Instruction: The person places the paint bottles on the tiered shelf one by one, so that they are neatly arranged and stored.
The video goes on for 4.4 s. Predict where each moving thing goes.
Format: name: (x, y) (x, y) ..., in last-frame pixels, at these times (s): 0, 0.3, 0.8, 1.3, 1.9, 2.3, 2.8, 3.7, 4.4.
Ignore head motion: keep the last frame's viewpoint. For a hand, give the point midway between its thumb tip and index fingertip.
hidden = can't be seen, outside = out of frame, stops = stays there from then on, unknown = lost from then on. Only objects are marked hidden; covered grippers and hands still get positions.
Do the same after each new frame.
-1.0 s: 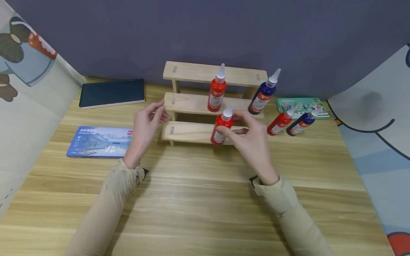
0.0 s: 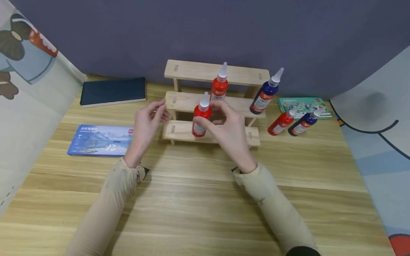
red paint bottle: (201, 119) (195, 114) (188, 105) (183, 97) (180, 90) (176, 86) stops
right hand: (201, 112) (195, 106) (187, 97) (181, 88) (177, 82) (173, 77) (173, 78) (181, 89) (197, 100)

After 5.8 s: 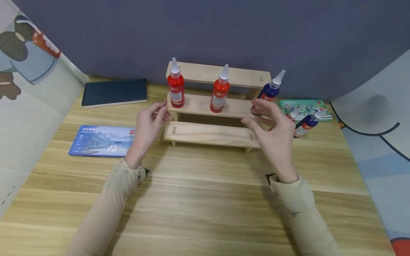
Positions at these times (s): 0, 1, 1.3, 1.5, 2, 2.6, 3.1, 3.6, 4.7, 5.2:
red paint bottle: (290, 118) (290, 118) (290, 118) (290, 118) (290, 118) (290, 118) (285, 125) stops
right hand: (251, 109) (294, 112) (301, 113) (303, 113) (301, 115) (294, 116) (291, 117) stops

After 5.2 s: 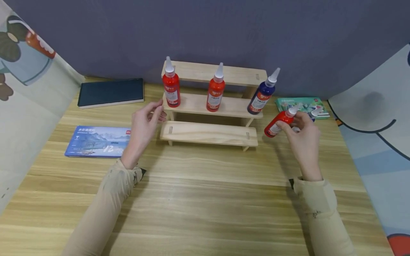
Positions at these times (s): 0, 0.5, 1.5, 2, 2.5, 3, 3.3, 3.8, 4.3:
red paint bottle: (280, 123) (277, 123) (265, 127) (259, 127) stops
right hand: (287, 118) (284, 118) (269, 122) (264, 123) (260, 124) (261, 123) (263, 120) (275, 116) (288, 112)

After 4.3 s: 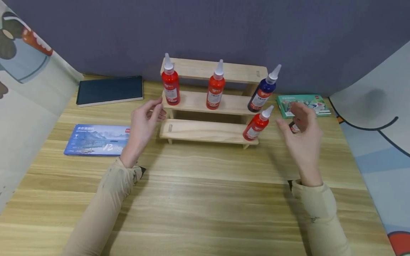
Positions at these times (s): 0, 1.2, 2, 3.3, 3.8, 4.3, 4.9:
dark blue paint bottle: (296, 126) (296, 126) (296, 126) (303, 120) stops
right hand: (289, 110) (324, 108) (316, 113) (309, 117) (309, 118) (311, 117) (309, 113)

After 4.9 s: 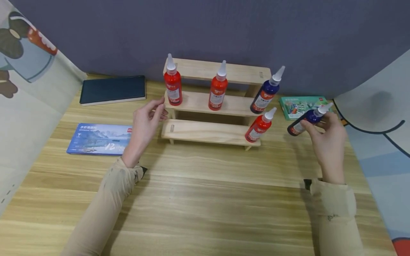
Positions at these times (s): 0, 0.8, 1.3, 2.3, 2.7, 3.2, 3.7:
dark blue paint bottle: (306, 122) (308, 121) (303, 125) (261, 130) (243, 131) (223, 128) hidden
right hand: (313, 116) (314, 114) (309, 118) (264, 127) (245, 127) (225, 123) unknown

